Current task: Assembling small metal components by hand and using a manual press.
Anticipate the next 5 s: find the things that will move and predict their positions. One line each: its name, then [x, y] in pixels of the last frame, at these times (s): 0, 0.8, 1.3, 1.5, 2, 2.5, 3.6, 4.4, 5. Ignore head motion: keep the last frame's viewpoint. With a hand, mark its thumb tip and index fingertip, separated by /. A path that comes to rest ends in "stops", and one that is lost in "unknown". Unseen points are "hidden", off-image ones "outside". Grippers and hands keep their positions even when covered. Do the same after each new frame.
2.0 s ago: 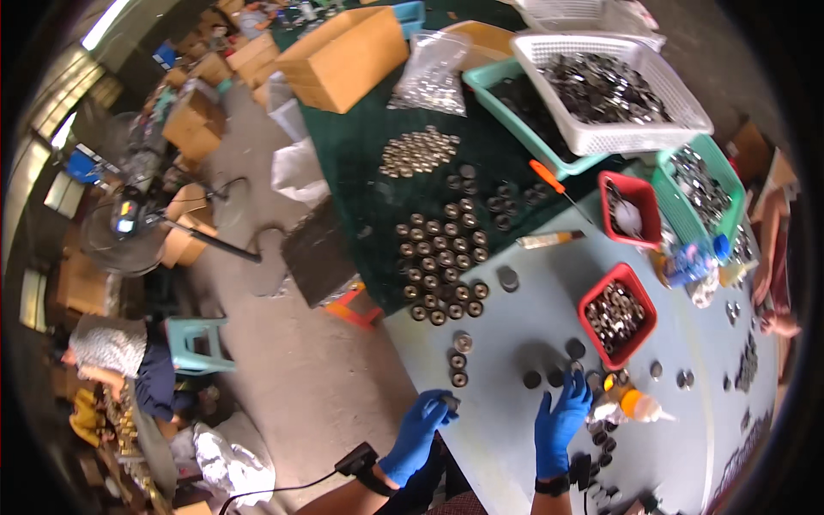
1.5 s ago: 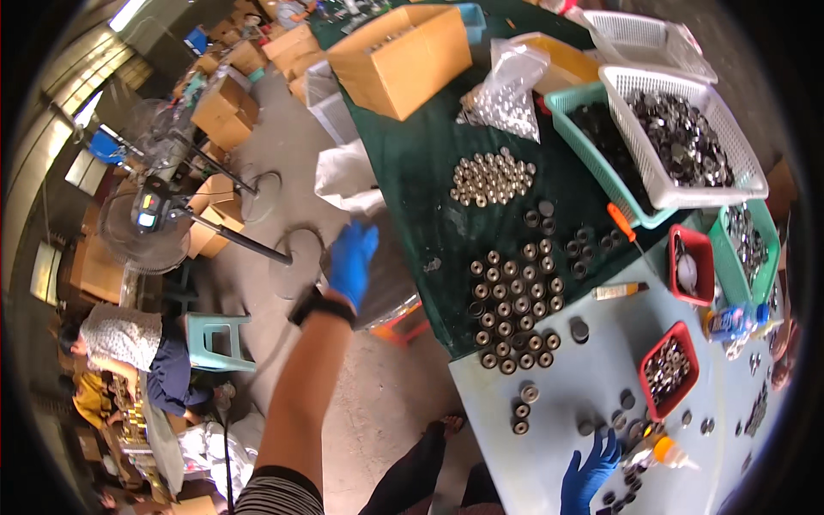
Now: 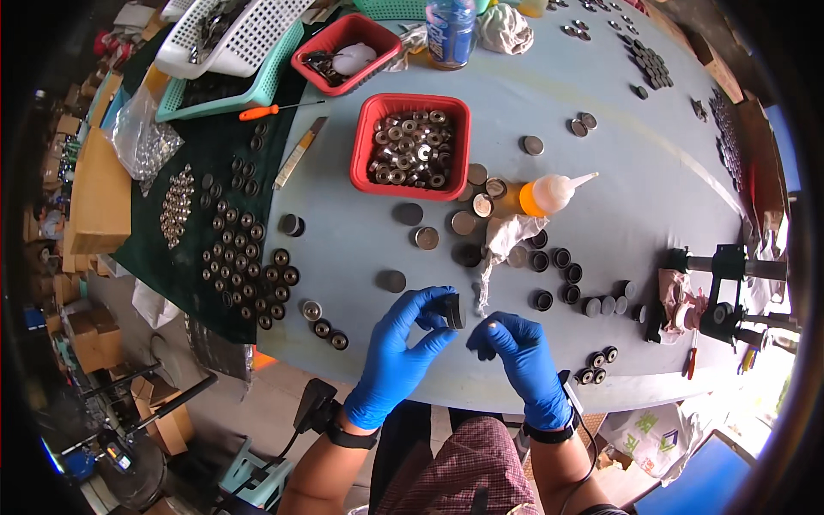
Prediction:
dark round metal cap: [452, 310] [539, 287] [656, 100] stops
dark round metal cap: [393, 281] [393, 281] [393, 281] [390, 280] [407, 296] [486, 361] [608, 352] [619, 342] [619, 342]
dark round metal cap: [469, 255] [469, 255] [469, 255] [469, 255] [469, 255] [469, 255] [469, 255] [470, 259] [525, 348]
left hand: [455, 335]/[446, 295] [489, 335]/[492, 293] [435, 330]/[438, 304] [393, 304]/[386, 277] [418, 316]/[407, 282] [477, 368]/[473, 356] [509, 332]/[513, 308] [472, 270]/[470, 249] [512, 352]/[512, 353]
right hand: [482, 329]/[467, 343] [506, 310]/[511, 281] [641, 169]/[657, 153] [610, 235]/[615, 212] [478, 345]/[467, 328] [477, 374]/[483, 346] [604, 367]/[611, 348] [511, 371]/[514, 347] [520, 368]/[536, 335]

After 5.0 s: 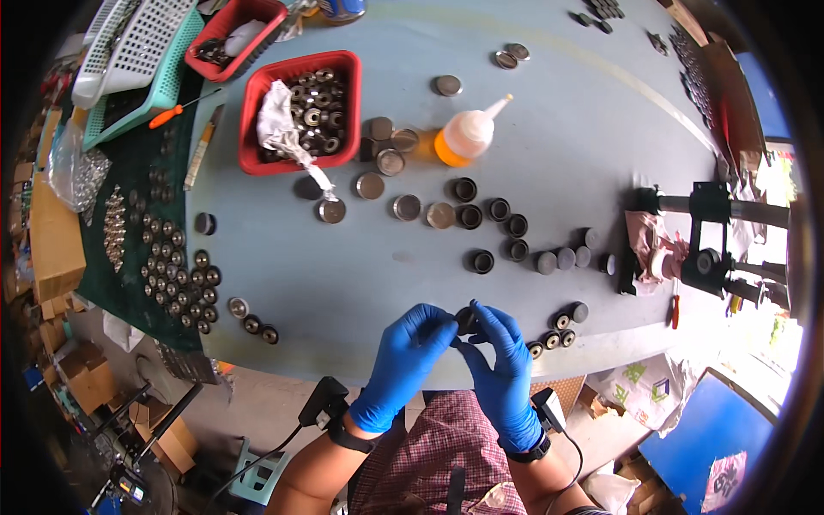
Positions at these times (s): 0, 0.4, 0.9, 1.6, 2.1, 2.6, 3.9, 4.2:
dark round metal cap: [466, 321] [551, 341] [559, 321] [559, 321] hidden hidden hidden hidden
dark round metal cap: hidden hidden hidden hidden hidden [201, 287] [302, 321] [436, 376]
left hand: [451, 327]/[452, 328] [487, 369]/[492, 356] [455, 359]/[463, 351] [439, 355]/[448, 347] [442, 356]/[447, 344] [366, 360]/[369, 348] [286, 328]/[295, 328] [435, 381]/[437, 377]
right hand: [464, 343]/[474, 306] [539, 354]/[556, 326] [571, 350]/[586, 327] [565, 351]/[575, 330] [586, 336]/[589, 321] [592, 309]/[612, 292] [445, 380]/[432, 361] [440, 395]/[437, 364]

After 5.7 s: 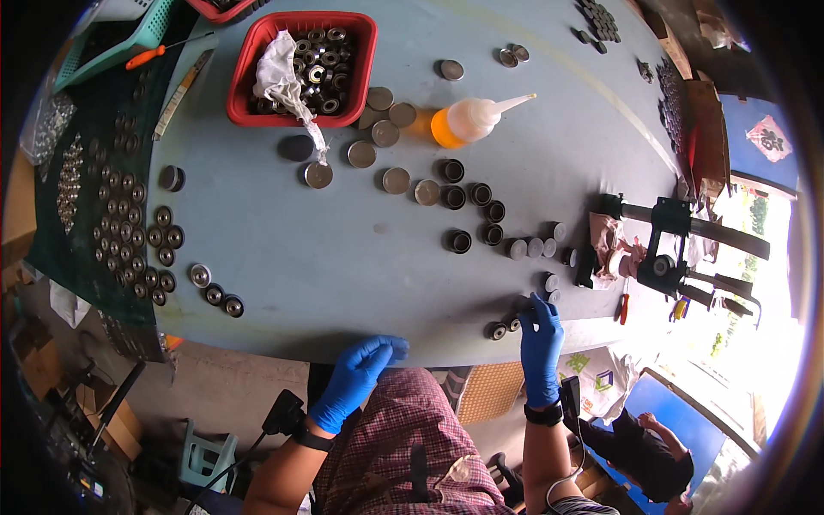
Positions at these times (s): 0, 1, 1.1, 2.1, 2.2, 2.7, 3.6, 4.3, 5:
dark round metal cap: [524, 305] [522, 307] [520, 307] [472, 320] [473, 320] [480, 336] [474, 349] [480, 350] [457, 345]
left hand: [387, 347]/[402, 346] [385, 345]/[402, 343] [387, 346]/[404, 343] [474, 339]/[471, 306] [475, 339]/[471, 306] [476, 359]/[483, 316] [469, 371]/[478, 331] [478, 367]/[481, 330] [448, 364]/[462, 323]
right hand: [522, 317]/[532, 295] [519, 316]/[525, 296] [520, 310]/[528, 290] [489, 335]/[473, 334] [496, 329]/[484, 316] [495, 336]/[475, 321] [486, 350]/[469, 333] [488, 353]/[478, 337] [467, 335]/[458, 320]

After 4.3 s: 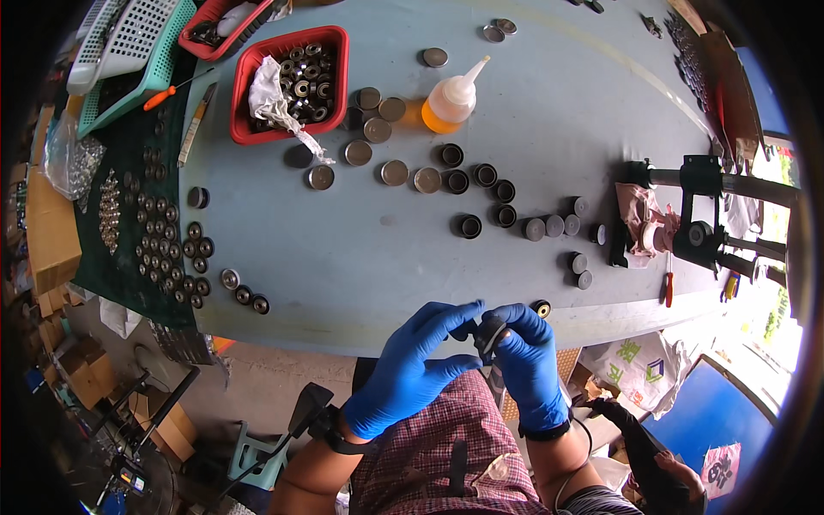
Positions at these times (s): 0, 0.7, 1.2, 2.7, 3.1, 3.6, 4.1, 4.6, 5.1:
dark round metal cap: [489, 337] [467, 332] [471, 317] hidden hidden hidden hidden hidden hidden
left hand: [484, 355]/[484, 315] [457, 353]/[466, 309] [453, 337]/[470, 295] [404, 331]/[404, 311] [338, 362]/[335, 345] [132, 188]/[131, 175] [141, 108]/[135, 88] [149, 98]/[148, 83] [139, 101]/[138, 83]
right hand: [495, 340]/[488, 324] [477, 322]/[467, 306] [474, 337]/[472, 297] [531, 303]/[524, 282] [444, 311]/[433, 289] [240, 332]/[233, 315] [236, 319]/[235, 302] [224, 300]/[228, 289] [221, 291]/[225, 281]

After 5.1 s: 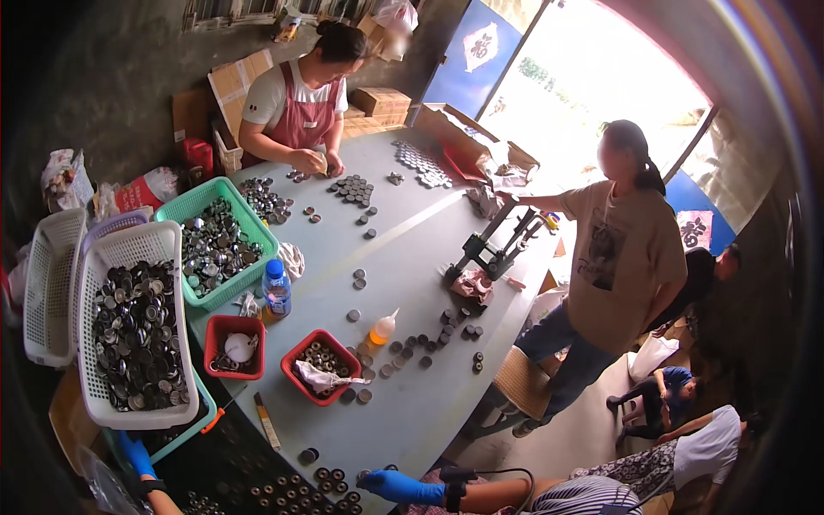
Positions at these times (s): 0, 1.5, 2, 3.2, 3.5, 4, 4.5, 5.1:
handful of dark metal caps: hidden hidden [469, 385] [526, 348] [521, 343] [439, 408] [364, 435] [361, 425]
left hand: [133, 437]/[120, 421] [364, 435]/[374, 433] [444, 388]/[448, 377] [491, 349]/[496, 334] [490, 345]/[491, 331] [406, 409]/[415, 397] [376, 427]/[379, 429] [224, 466]/[214, 457]
right hand: [364, 488]/[357, 485] [401, 443]/[395, 437] [474, 375]/[462, 380] [532, 348]/[537, 337] [526, 349]/[530, 337] [452, 420]/[449, 412] [380, 441]/[372, 436] [382, 429]/[374, 407]

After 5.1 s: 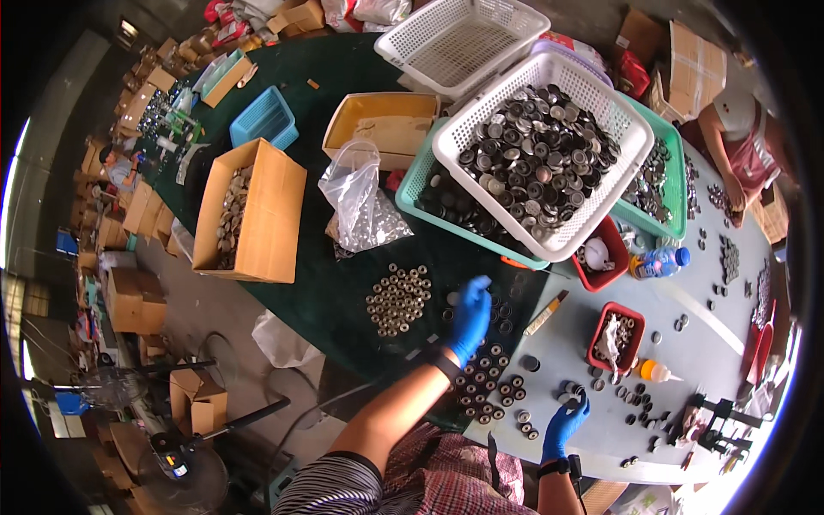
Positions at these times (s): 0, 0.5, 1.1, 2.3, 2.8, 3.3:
left hand: [486, 294]/[486, 280] [443, 195]/[452, 189] [497, 235]/[506, 226] [500, 210]/[505, 212] [464, 215]/[463, 204] [560, 411]/[563, 407]
right hand: [567, 410]/[586, 395] [556, 417]/[567, 401] [557, 412]/[563, 397] [538, 415]/[537, 406] [521, 407]/[524, 395] [558, 423]/[569, 407]

